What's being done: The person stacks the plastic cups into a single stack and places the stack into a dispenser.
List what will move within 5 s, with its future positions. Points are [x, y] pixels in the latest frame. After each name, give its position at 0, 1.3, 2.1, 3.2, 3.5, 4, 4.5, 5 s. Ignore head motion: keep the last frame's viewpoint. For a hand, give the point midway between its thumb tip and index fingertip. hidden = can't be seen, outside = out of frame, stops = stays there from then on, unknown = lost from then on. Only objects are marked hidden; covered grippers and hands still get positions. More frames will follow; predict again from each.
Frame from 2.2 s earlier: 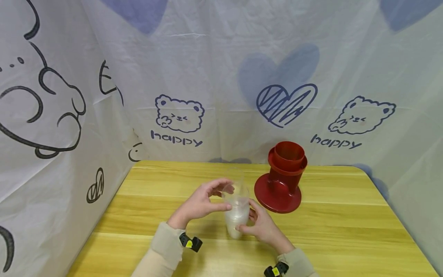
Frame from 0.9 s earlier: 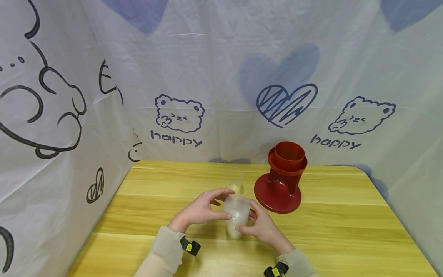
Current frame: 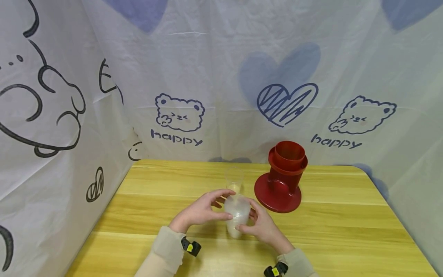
clear plastic cup: [235, 181] [235, 181] [235, 181] [230, 181] [225, 182] [225, 184] [221, 179] [224, 174]
left hand: [232, 201] [225, 189] [226, 176] [224, 179] [222, 175] [223, 176] [221, 169] [222, 164]

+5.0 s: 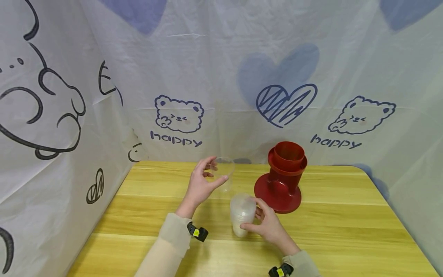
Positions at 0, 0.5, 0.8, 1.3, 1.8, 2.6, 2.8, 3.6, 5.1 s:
clear plastic cup: [224, 175] [230, 176] [238, 181] [240, 190] [241, 197] [243, 205] [243, 206] hidden hidden
left hand: [221, 165] [227, 167] [232, 174] [237, 183] [236, 189] [239, 197] [239, 198] [238, 201] [231, 201]

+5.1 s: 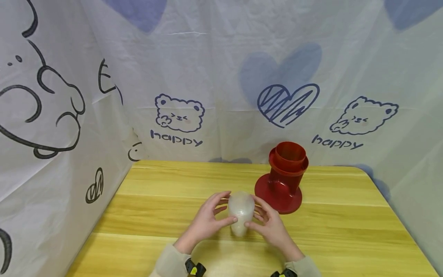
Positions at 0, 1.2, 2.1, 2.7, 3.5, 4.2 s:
stack of translucent plastic cups: [240, 214] [240, 213] [252, 205] [266, 188] [278, 162] [288, 141]
left hand: [232, 201] [232, 203] [242, 196] [255, 181] [267, 154] [276, 133]
right hand: [245, 204] [246, 202] [259, 194] [273, 178] [285, 148] [296, 126]

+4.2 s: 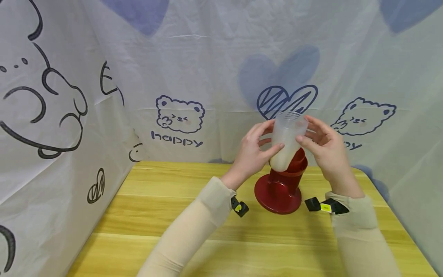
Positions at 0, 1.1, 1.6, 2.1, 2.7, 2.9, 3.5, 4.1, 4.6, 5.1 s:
stack of translucent plastic cups: [287, 141] [295, 131] [295, 137] [293, 145] [291, 150] [291, 150] [289, 153] stops
left hand: [275, 133] [284, 125] [284, 136] [282, 144] [281, 150] [280, 149] [281, 152] [281, 154] stops
right hand: [294, 127] [301, 117] [300, 128] [297, 135] [294, 141] [294, 142] [295, 142] [294, 145] stops

